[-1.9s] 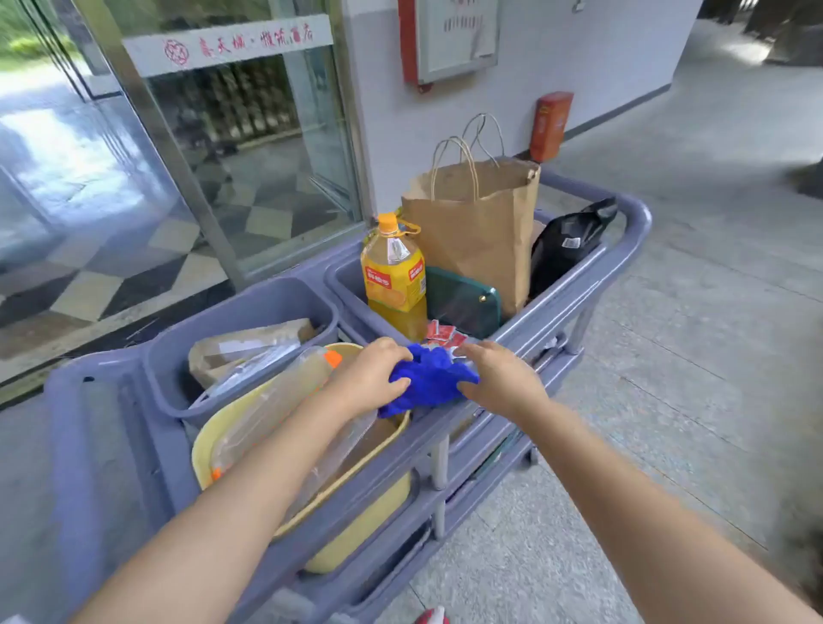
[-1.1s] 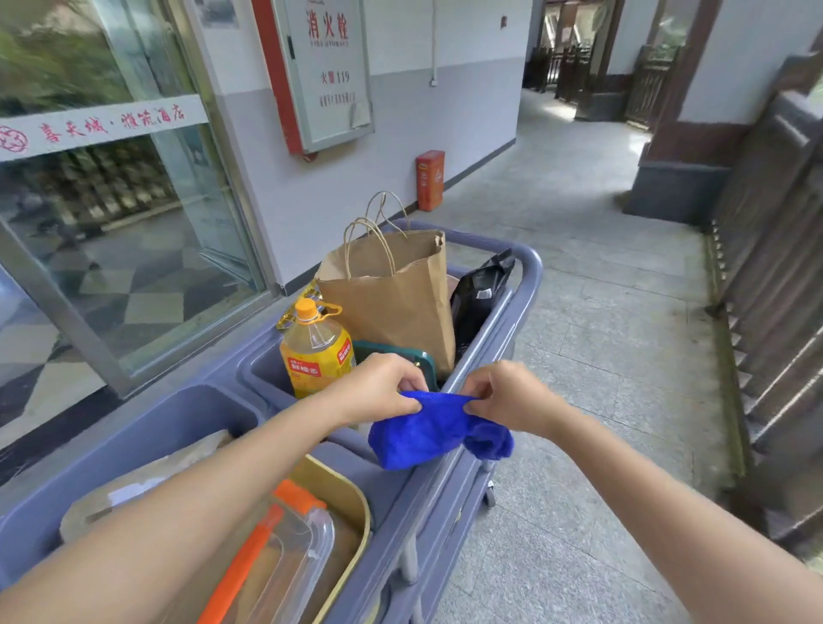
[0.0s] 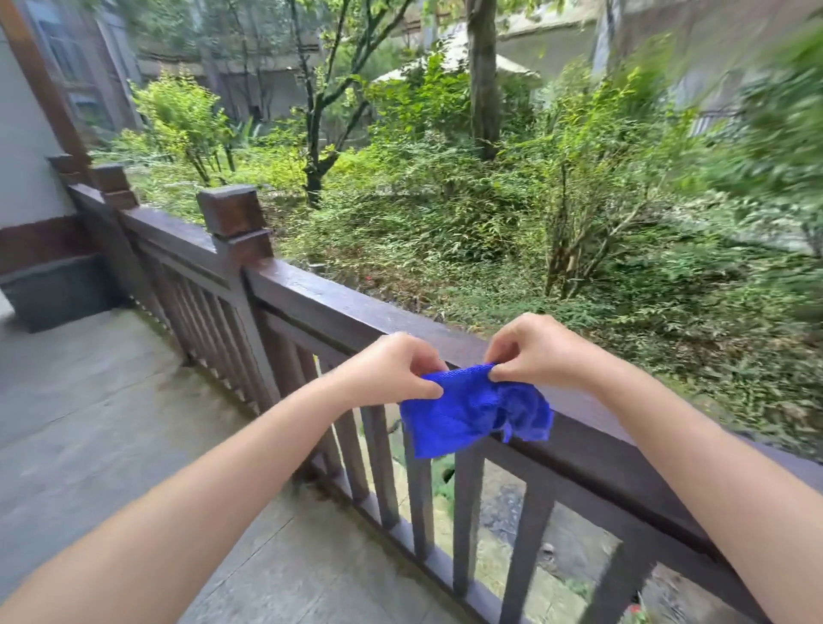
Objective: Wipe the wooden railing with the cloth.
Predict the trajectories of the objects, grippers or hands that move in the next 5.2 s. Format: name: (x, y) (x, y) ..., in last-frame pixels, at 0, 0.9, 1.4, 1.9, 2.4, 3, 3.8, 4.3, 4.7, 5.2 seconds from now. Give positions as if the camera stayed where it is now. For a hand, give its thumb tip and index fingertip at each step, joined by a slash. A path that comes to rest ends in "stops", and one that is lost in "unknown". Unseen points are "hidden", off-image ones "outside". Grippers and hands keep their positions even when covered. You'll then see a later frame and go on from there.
blue cloth: (472, 409) (709, 338) (714, 449) (696, 442) (542, 380) (622, 424) (398, 327) (396, 330) (321, 294) (326, 297)
left hand: (437, 390)/(449, 387) (677, 296)/(694, 300) (675, 412)/(687, 416) (741, 457)/(773, 431) (552, 378)/(567, 362) (697, 452)/(700, 419) (420, 324)/(421, 311) (409, 337)/(425, 324) (339, 289)/(338, 283) (331, 296)/(349, 292)
right hand: (494, 371)/(490, 374) (766, 315)/(755, 312) (766, 457)/(761, 459) (757, 464)/(784, 443) (561, 384)/(585, 366) (734, 455)/(755, 431) (504, 364)/(519, 348) (442, 340)/(461, 332) (377, 315)/(394, 303) (362, 308)/(384, 301)

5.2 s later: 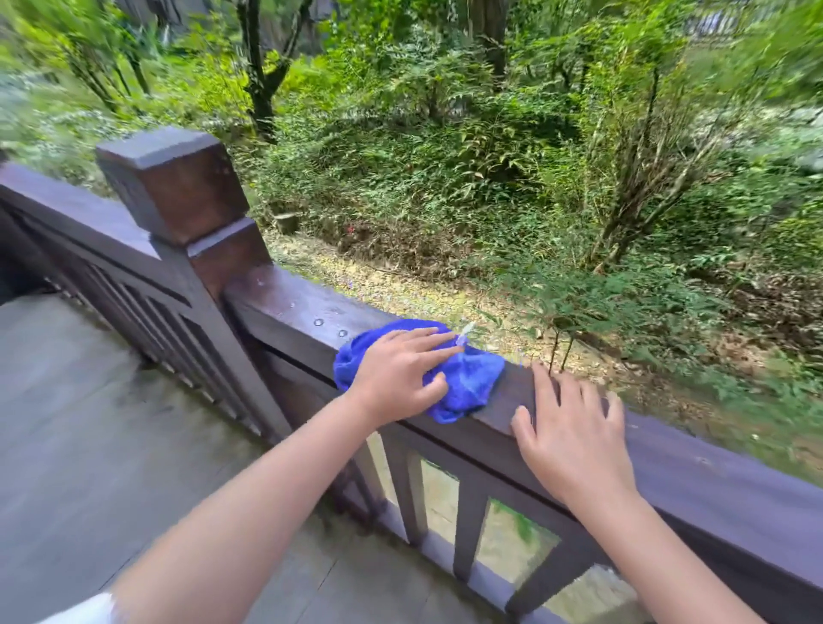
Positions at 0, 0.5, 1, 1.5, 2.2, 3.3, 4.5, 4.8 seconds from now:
blue cloth: (422, 368) (298, 300) (311, 311) (289, 302) (292, 302) outside (121, 196) (152, 230)
left hand: (439, 373)/(459, 349) (311, 295)/(324, 280) (327, 304)/(346, 289) (303, 294)/(295, 276) (287, 341)/(297, 295) outside (113, 194)/(140, 176) (141, 227)/(172, 215)
right hand: (522, 407)/(541, 369) (372, 352)/(418, 324) (342, 347)/(395, 333) (319, 316)/(363, 287) (301, 322)/(304, 301) (16, 314)/(7, 309) (124, 190)/(132, 186) (156, 227)/(166, 227)

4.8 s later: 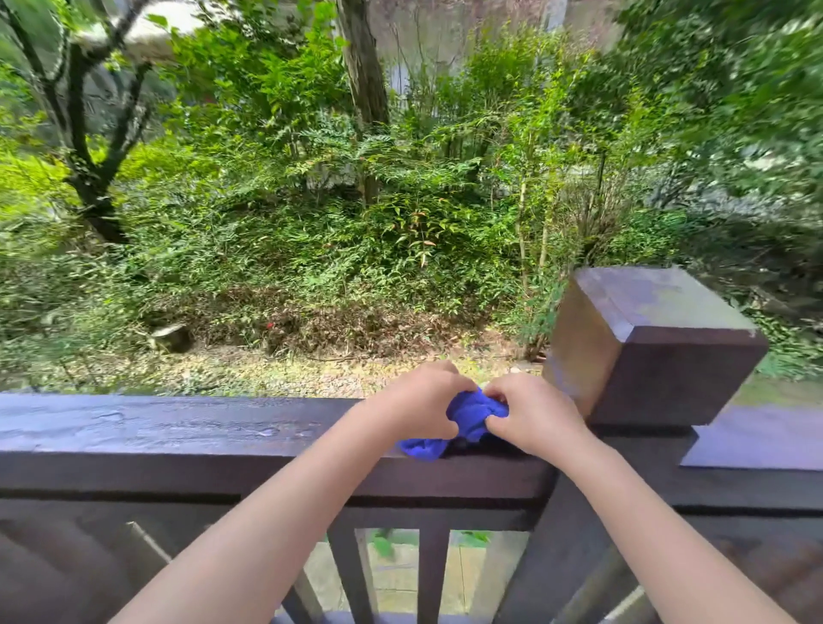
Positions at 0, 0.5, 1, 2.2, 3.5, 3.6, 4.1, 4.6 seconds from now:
blue cloth: (463, 419) (445, 429) (324, 429) (201, 425) outside outside outside outside
left hand: (451, 421)/(476, 386) (467, 418)/(472, 384) (343, 416)/(346, 386) (241, 415)/(250, 393) outside outside outside outside
right hand: (492, 413)/(485, 407) (479, 411)/(484, 379) (357, 412)/(373, 377) (332, 416)/(354, 382) (47, 424)/(104, 385) (43, 421)/(97, 383) outside/(6, 380) outside

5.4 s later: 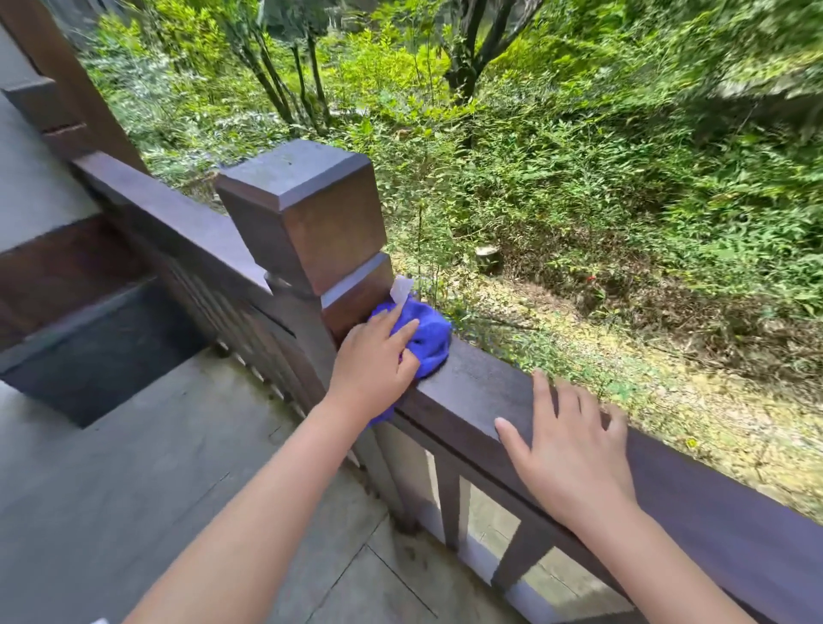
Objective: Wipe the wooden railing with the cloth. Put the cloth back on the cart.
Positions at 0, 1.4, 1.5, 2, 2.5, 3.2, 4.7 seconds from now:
blue cloth: (409, 345) (410, 434) (389, 469) (430, 532) outside hidden hidden
left hand: (407, 347)/(411, 321) (397, 443)/(428, 400) (381, 470)/(411, 424) (424, 529)/(477, 480) outside unknown
right hand: (500, 414)/(541, 365) (436, 444)/(431, 416) (414, 461)/(406, 429) (483, 518)/(478, 481) unknown

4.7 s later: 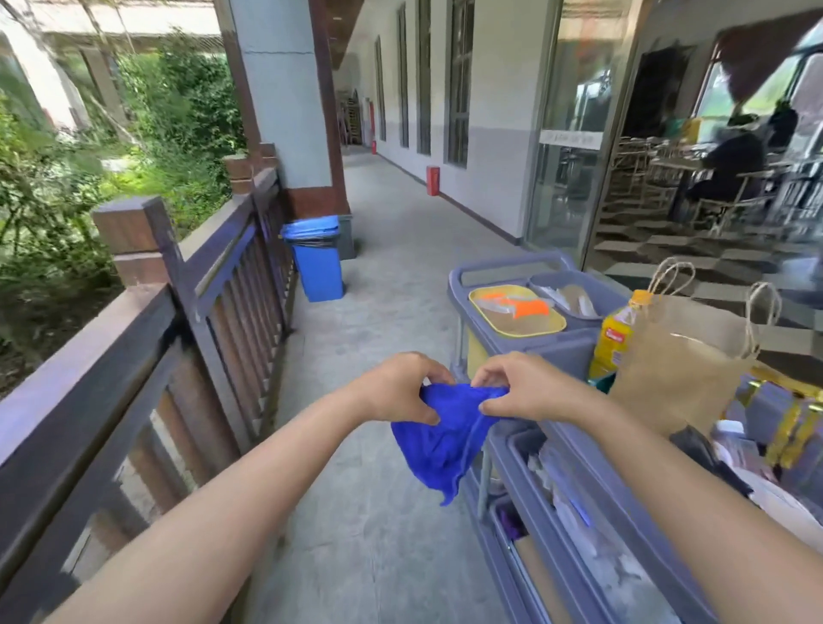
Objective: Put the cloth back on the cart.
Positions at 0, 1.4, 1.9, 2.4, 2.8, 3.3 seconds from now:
blue cloth: (445, 435) (466, 243) (531, 254) (532, 305) (522, 331) (521, 341)
left hand: (437, 414)/(454, 387) (465, 233)/(479, 226) (532, 245)/(550, 242) (537, 297)/(557, 300) (522, 323)/(542, 332) (516, 332)/(532, 343)
right hand: (483, 404)/(474, 395) (486, 233)/(482, 229) (551, 248)/(553, 246) (545, 306)/(554, 305) (527, 337)/(537, 337) (519, 345)/(533, 350)

